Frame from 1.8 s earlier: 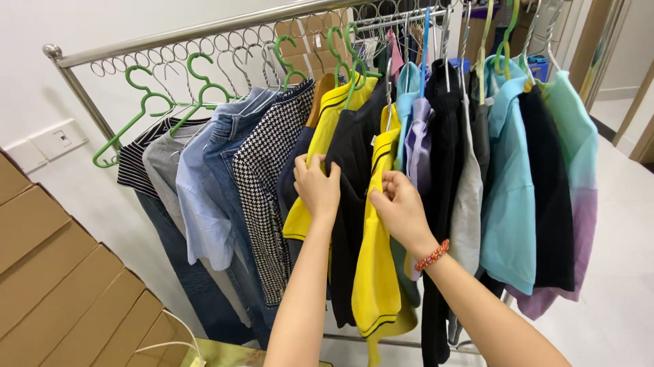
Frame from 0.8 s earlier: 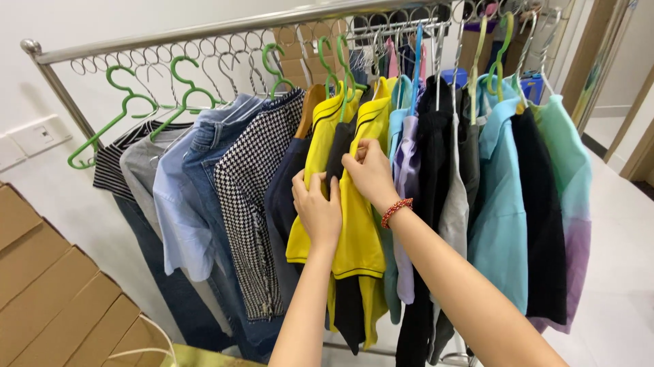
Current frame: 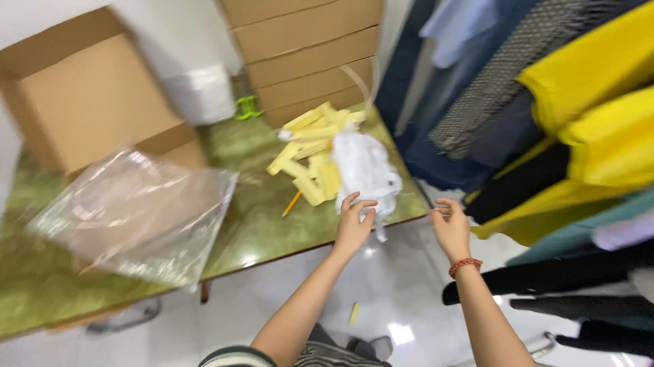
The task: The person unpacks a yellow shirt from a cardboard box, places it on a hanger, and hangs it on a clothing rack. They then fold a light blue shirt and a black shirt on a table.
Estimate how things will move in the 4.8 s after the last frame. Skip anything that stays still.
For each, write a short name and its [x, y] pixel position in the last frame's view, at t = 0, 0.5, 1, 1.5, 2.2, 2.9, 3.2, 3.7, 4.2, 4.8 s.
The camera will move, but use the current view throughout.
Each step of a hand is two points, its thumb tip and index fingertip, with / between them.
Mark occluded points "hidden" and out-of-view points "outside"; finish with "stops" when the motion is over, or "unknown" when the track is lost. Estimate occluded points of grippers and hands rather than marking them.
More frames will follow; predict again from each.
clear plastic bag: [138, 216] [138, 216] [125, 221] [120, 237] [141, 251] [142, 249] [137, 254] [148, 230] [107, 204] [125, 211]
left hand: [373, 211]/[376, 203] [244, 280]/[249, 280] [184, 272]/[179, 273] [163, 261]/[172, 256] [61, 302]/[82, 293] [73, 285]/[78, 284] [72, 291]/[80, 291] [76, 234]/[85, 235] [3, 221]/[15, 226] [57, 255]/[54, 249]
right hand: [436, 214]/[437, 202] [249, 253]/[255, 247] [198, 263]/[217, 260] [219, 249]/[217, 249] [269, 234]/[274, 244] [266, 208]/[264, 204] [253, 205]/[249, 201] [225, 155]/[225, 163] [207, 138]/[209, 145] [241, 166]/[243, 181]

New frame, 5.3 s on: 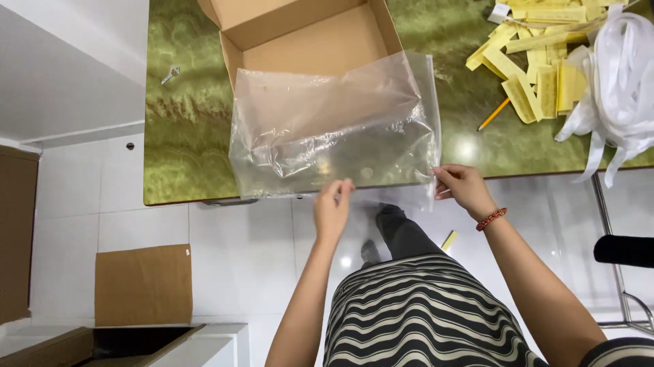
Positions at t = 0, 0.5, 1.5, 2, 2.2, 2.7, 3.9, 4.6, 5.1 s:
clear plastic bag: [337, 131] [340, 143] [344, 157] [333, 165] [327, 163] [329, 158] [302, 164] [303, 121] [361, 128]
left hand: [349, 181]/[352, 189] [390, 218]/[408, 238] [383, 232]/[395, 247] [331, 253]/[342, 266] [315, 260]/[324, 271] [307, 229]/[301, 231] [246, 227]/[251, 226] [182, 168]/[126, 120] [282, 148]/[265, 135]
right hand: [434, 170]/[432, 173] [415, 206]/[412, 209] [399, 235]/[403, 254] [425, 170]/[423, 183] [442, 146]/[438, 157] [449, 143]/[445, 143] [356, 125]/[353, 124] [388, 82]/outside [423, 89]/[440, 47]

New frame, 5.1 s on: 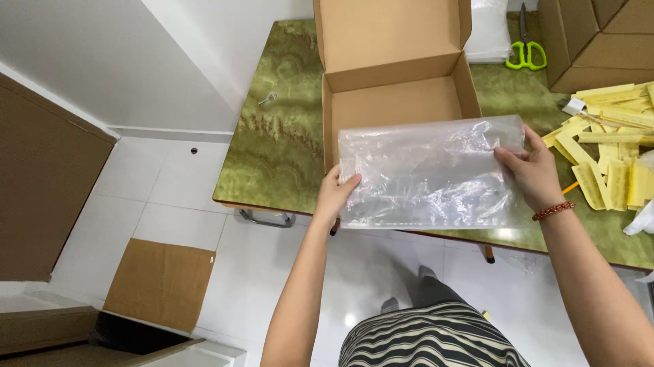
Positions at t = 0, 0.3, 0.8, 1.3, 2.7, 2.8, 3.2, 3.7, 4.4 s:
clear plastic bag: [429, 175] [407, 172] [367, 180] [356, 188] [450, 76] [467, 38] outside [449, 26] [449, 26]
brown cardboard mailer box: [396, 87] [401, 73] [340, 89] [322, 106] stops
left hand: [361, 175]/[343, 162] [349, 163]/[344, 149] [307, 177]/[302, 166] [295, 201]/[287, 194] [383, 62]/[370, 51] [400, 16]/outside [409, 13]/[391, 1] [436, 65]/[428, 58] [421, 48]/[423, 40]
right hand: [496, 153]/[516, 123] [481, 137]/[482, 134] [421, 139]/[421, 123] [366, 178]/[358, 170] [551, 69]/[553, 70] [569, 31]/[572, 32] [527, 13]/[529, 13] [502, 41]/[514, 26] [443, 29]/[450, 18]

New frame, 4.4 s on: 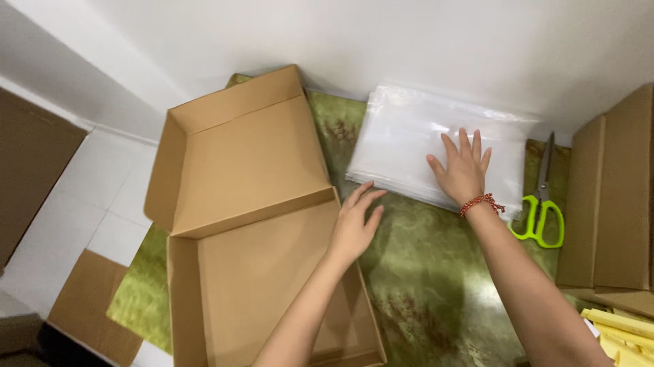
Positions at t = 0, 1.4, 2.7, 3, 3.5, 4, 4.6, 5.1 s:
brown cardboard mailer box: [255, 219] [257, 224] [276, 311] [283, 308] outside outside outside outside
left hand: [378, 208]/[385, 192] [176, 352]/[177, 332] outside outside outside outside outside outside
right hand: [428, 156]/[443, 137] [286, 214]/[301, 174] outside/[385, 344] outside/[388, 350] outside outside outside outside

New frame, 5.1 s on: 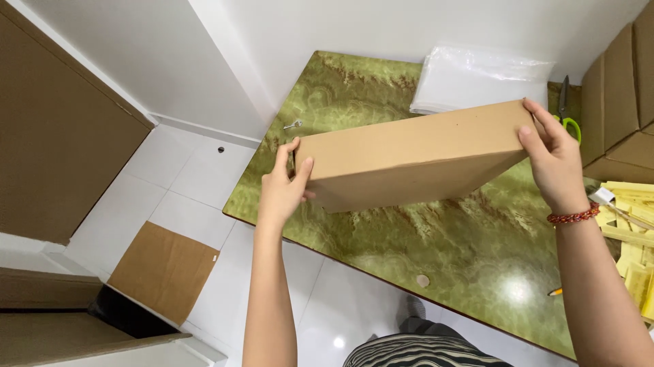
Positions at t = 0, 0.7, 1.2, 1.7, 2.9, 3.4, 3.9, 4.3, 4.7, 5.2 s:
brown cardboard mailer box: [414, 158] [411, 160] outside hidden hidden hidden hidden hidden hidden hidden
left hand: [309, 159]/[301, 141] [302, 177]/[291, 152] outside unknown
right hand: [521, 129]/[524, 103] [539, 155]/[566, 121] unknown

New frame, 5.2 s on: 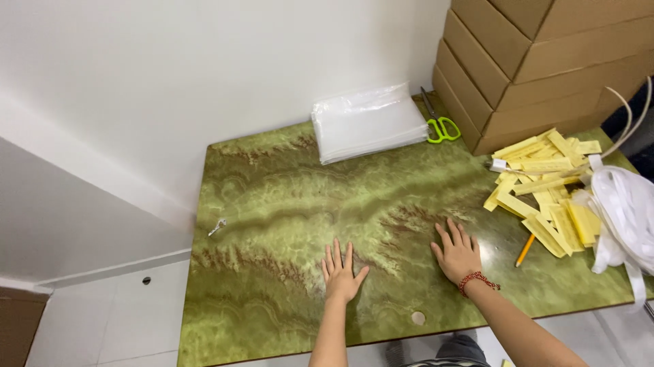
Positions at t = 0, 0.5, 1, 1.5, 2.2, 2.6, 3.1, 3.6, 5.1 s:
left hand: [368, 266]/[350, 242] [384, 252]/[372, 235] [532, 289]/[535, 265] outside unknown
right hand: [431, 242]/[437, 224] [468, 282]/[468, 262] outside outside unknown

